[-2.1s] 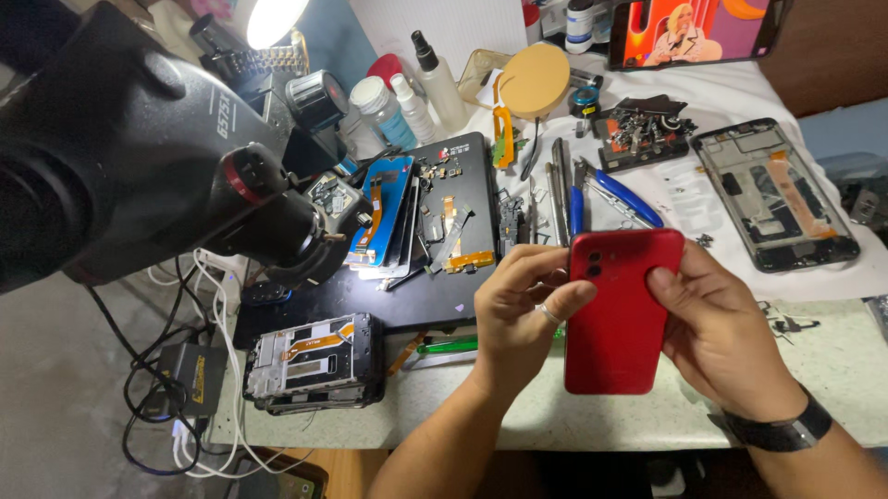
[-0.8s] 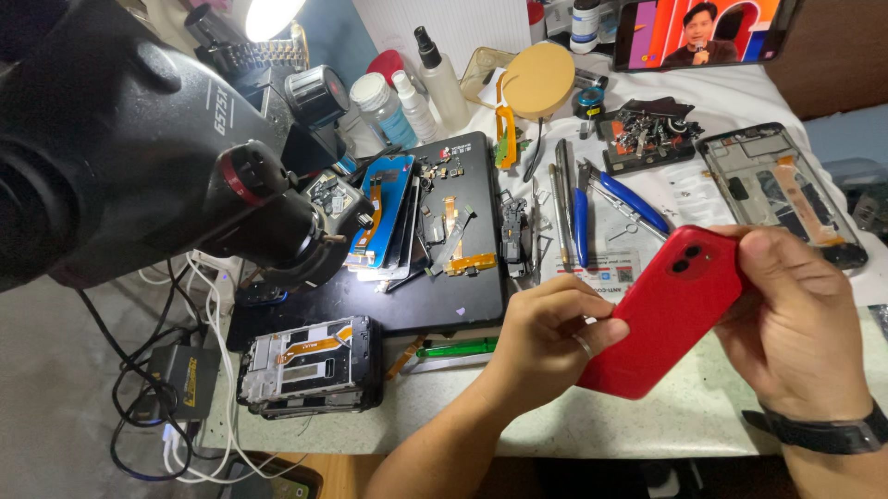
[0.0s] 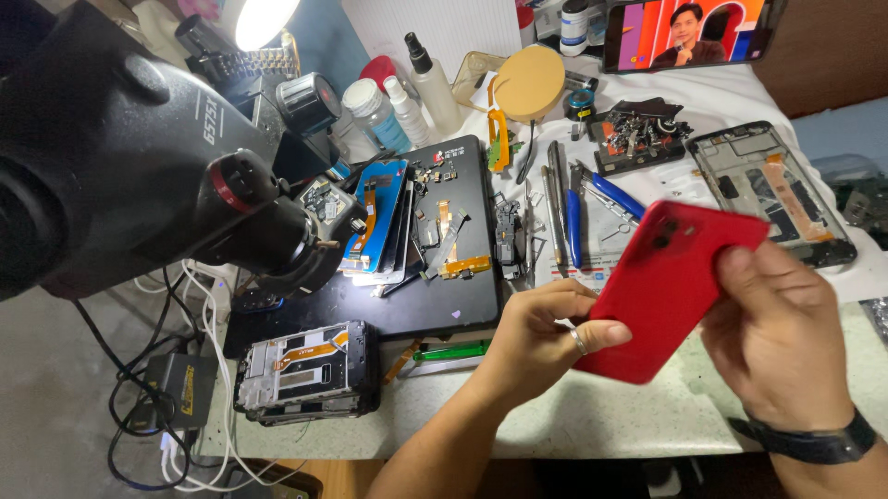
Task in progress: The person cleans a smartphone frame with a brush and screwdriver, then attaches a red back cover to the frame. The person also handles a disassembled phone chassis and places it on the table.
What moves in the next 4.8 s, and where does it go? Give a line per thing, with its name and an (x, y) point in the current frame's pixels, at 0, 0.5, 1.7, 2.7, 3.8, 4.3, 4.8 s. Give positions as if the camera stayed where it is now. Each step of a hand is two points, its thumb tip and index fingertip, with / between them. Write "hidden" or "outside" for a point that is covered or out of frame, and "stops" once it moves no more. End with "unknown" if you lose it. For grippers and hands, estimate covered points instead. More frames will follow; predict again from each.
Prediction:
red smartphone body: (669, 291) (666, 240) (654, 208) (679, 234) (643, 277) (634, 309) (628, 314)
left hand: (621, 335)/(618, 322) (594, 307)/(603, 301) (588, 305)/(589, 308) (636, 335)/(614, 322) (603, 303)/(588, 307) (632, 324)/(604, 290) (602, 305)/(597, 295)
right hand: (742, 249)/(706, 232) (692, 264)/(660, 248) (615, 315)/(618, 253) (646, 277)/(653, 228) (670, 264)/(637, 249) (641, 276)/(622, 259) (639, 275)/(612, 267)

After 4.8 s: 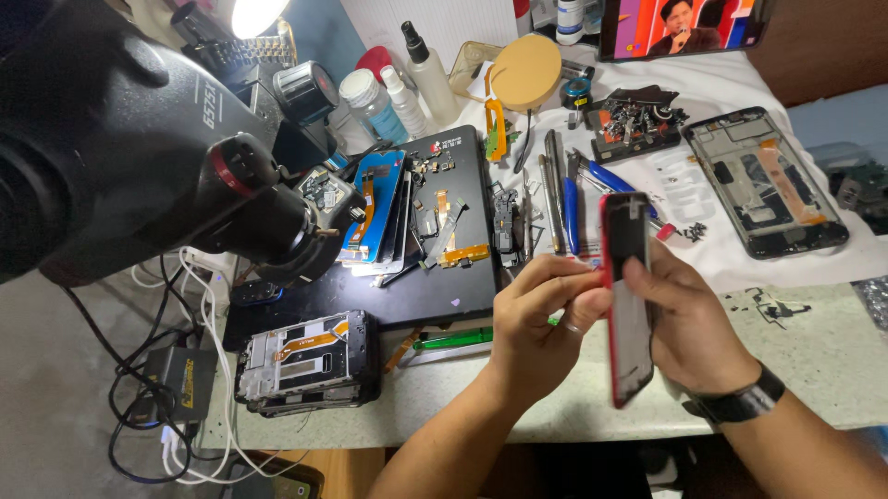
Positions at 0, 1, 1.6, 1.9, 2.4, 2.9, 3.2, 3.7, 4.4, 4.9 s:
red smartphone body: (627, 298) (639, 319) (633, 313) (627, 309) (624, 308) (623, 330) (616, 330) (619, 271) (610, 264) (584, 244)
small red SIM tray: (591, 262) (574, 262) (566, 264) (559, 264) (566, 264) hidden hidden hidden hidden hidden
left hand: (602, 288)/(596, 279) (546, 266)/(531, 272) (547, 269)/(530, 273) (543, 267)/(526, 274) (554, 272)/(555, 258) (563, 282)/(554, 235) (563, 262)/(565, 227) (577, 270)/(573, 261) (578, 269)/(575, 253) (552, 250)/(546, 237)
right hand: (637, 259)/(610, 251) (640, 249)/(604, 258) (644, 250)/(616, 260) (647, 247)/(623, 261) (648, 250)/(624, 268) (629, 262)/(597, 278) (626, 258)/(588, 270) (650, 253)/(622, 251) (643, 255)/(630, 269) (611, 270)/(607, 292)

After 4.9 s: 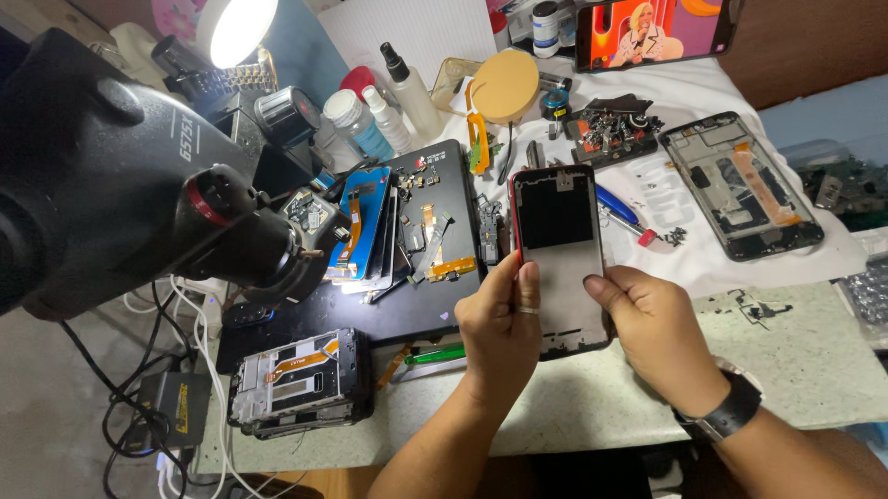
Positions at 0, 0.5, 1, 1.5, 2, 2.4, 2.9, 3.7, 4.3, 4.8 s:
red smartphone body: (562, 261) (559, 318) (582, 340) (623, 309) (594, 248) (578, 232) (561, 241) (748, 184) (727, 191) (734, 188)
left hand: (529, 268)/(524, 255) (553, 303)/(558, 275) (579, 328)/(589, 301) (592, 337)/(595, 317) (565, 299)/(562, 280) (553, 286)/(552, 267) (536, 277)/(543, 267) (568, 295)/(578, 282) (571, 302)/(577, 287) (582, 312)/(583, 292)
right hand: (591, 284)/(590, 306) (604, 280)/(588, 267) (634, 268)/(613, 280) (696, 234)/(682, 246) (604, 287)/(590, 284) (568, 308)/(555, 298) (565, 319)/(552, 306) (827, 197)/(829, 176) (796, 209)/(798, 189) (815, 207)/(802, 194)

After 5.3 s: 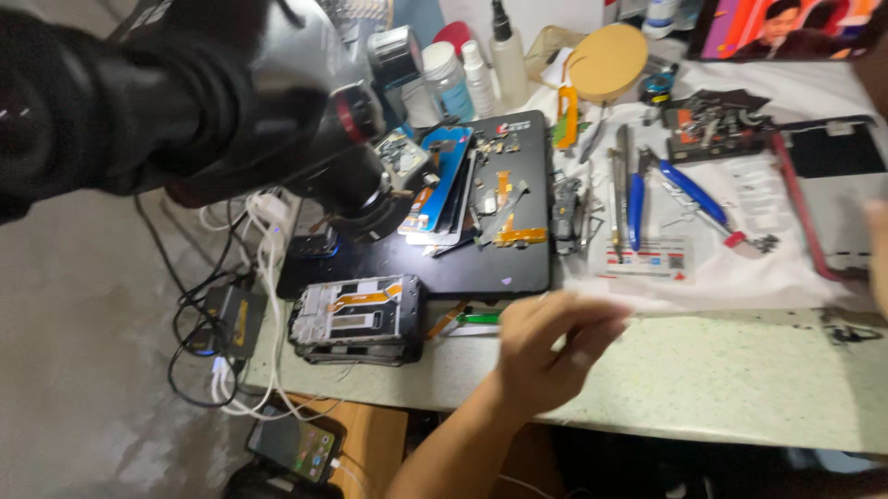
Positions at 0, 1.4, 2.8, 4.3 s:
red smartphone body: (839, 197) (840, 216) (816, 171) (816, 171)
black phone chassis with orange flex cable: (355, 310) (355, 310) (364, 302) (652, 318)
left hand: (621, 324)/(617, 313) (483, 390)/(483, 371) (372, 346)/(370, 278) (591, 298)/(574, 259)
right hand: (842, 210)/(859, 197) (790, 152)/(841, 121) (577, 348)/(577, 335) (677, 265)/(649, 256)

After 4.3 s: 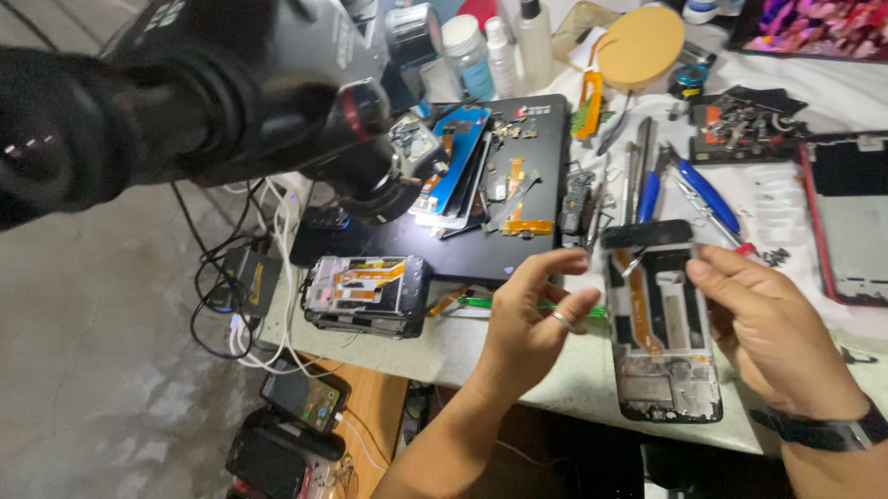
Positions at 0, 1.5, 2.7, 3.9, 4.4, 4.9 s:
black phone chassis with orange flex cable: (660, 320) (640, 214) (667, 212) (690, 230) (656, 234) (619, 251)
left hand: (599, 300)/(586, 257) (558, 265)/(538, 241) (592, 280)/(588, 258) (598, 298)/(599, 272) (565, 290)/(565, 267) (621, 306)/(565, 247)
right hand: (695, 270)/(666, 256) (690, 272)/(677, 269) (667, 284)/(746, 224) (673, 285)/(692, 242) (705, 272)/(718, 240) (676, 290)/(687, 256)

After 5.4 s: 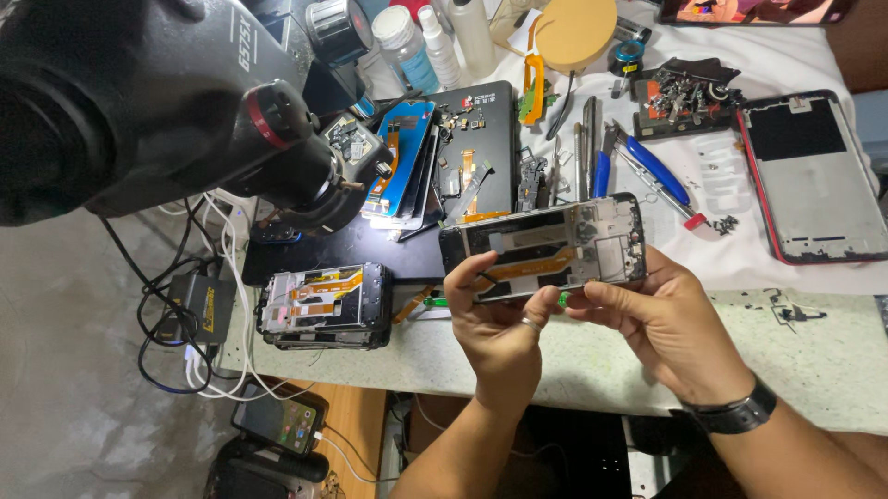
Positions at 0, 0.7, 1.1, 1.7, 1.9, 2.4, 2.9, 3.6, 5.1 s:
black phone chassis with orange flex cable: (542, 249) (539, 251) (537, 250) (576, 249) (580, 248) (611, 302) (632, 339) (635, 350) (640, 357)
small black flex strip: (488, 277) (488, 277) (488, 277) (488, 277) (488, 277) (559, 320) hidden hidden hidden
left hand: (551, 293)/(494, 256) (550, 292)/(496, 256) (549, 290)/(495, 257) (526, 295)/(451, 238) (512, 291)/(474, 237) (551, 329)/(521, 267) (573, 372)/(539, 302) (562, 404)/(544, 314) (564, 395)/(557, 312)
right hand: (600, 287)/(592, 257) (615, 273)/(607, 256) (612, 278)/(602, 248) (636, 273)/(629, 231) (647, 271)/(636, 224) (590, 320)/(592, 287) (569, 356)/(577, 343) (566, 364)/(574, 351) (604, 328)/(612, 318)

